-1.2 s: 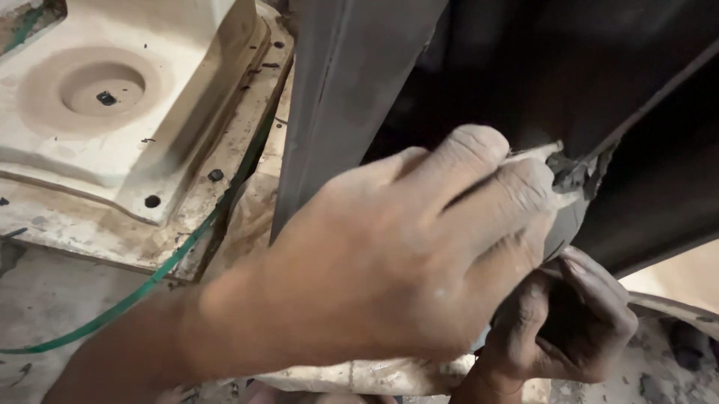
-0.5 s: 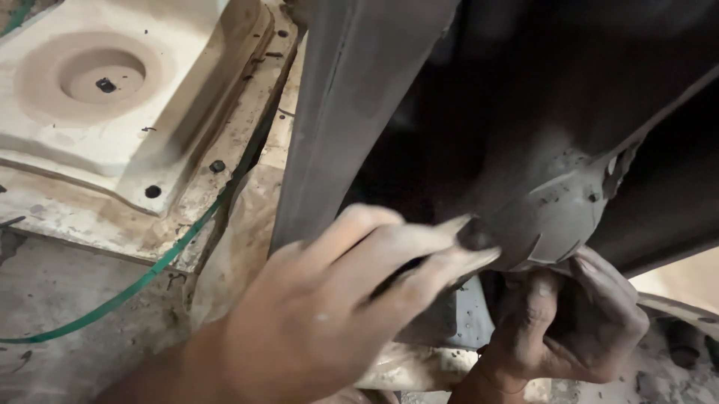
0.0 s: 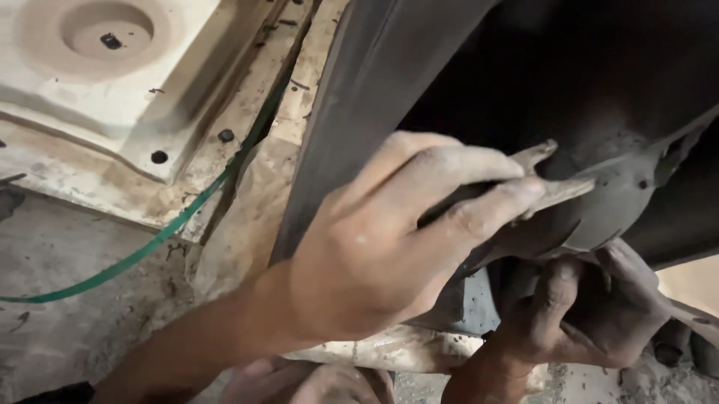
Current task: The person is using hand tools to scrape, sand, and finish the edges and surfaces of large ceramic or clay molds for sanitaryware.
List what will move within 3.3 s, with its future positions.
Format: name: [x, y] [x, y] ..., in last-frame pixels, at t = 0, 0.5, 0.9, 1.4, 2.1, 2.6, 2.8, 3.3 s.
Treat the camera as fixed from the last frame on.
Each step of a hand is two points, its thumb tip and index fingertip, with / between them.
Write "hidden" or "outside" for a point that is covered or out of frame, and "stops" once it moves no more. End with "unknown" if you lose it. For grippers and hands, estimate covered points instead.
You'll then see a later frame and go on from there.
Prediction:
small forked wooden scraping tool: [539, 178] [483, 240] [489, 260] [471, 280] [411, 293] [353, 351] [355, 332] [295, 297]
left hand: [502, 213]/[530, 180] [467, 267]/[478, 244] [462, 286]/[476, 261] [432, 303]/[457, 280] [385, 336]/[406, 307] [302, 375]/[334, 342] [311, 345]/[327, 323] [283, 322]/[268, 294]
right hand: [573, 259]/[612, 253] [573, 258]/[607, 256] [585, 252]/[619, 254] [587, 259]/[621, 263] [575, 258]/[612, 248] [531, 317]/[546, 318] [407, 327]/[421, 292] [398, 358]/[414, 309]

